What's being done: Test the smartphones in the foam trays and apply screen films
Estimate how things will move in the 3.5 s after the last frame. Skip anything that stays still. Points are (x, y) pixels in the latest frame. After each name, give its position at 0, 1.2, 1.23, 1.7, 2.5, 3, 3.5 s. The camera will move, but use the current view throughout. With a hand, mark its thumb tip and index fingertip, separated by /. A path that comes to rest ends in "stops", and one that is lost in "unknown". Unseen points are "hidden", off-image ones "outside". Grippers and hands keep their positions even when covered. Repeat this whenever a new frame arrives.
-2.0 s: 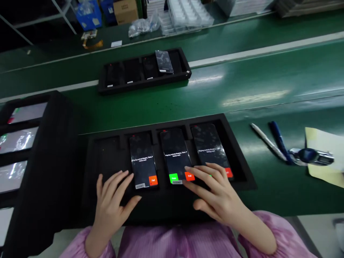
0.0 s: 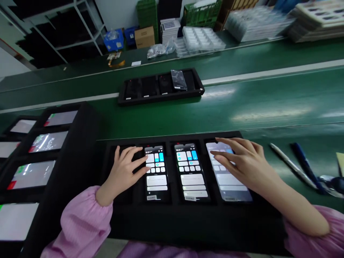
black foam tray with three smartphones: (176, 173) (176, 173) (176, 173) (176, 173) (176, 119) (178, 115) (178, 115)
left hand: (145, 166)/(148, 159) (144, 162)/(145, 152) (145, 162)/(146, 152) (155, 165)/(156, 151) (113, 129)/(112, 126) (119, 142)/(120, 137) (132, 141)/(125, 137)
right hand: (216, 158)/(211, 154) (239, 151)/(225, 148) (242, 152)/(227, 148) (252, 161)/(235, 151) (242, 139)/(241, 128) (237, 147)/(231, 136) (231, 137)/(231, 134)

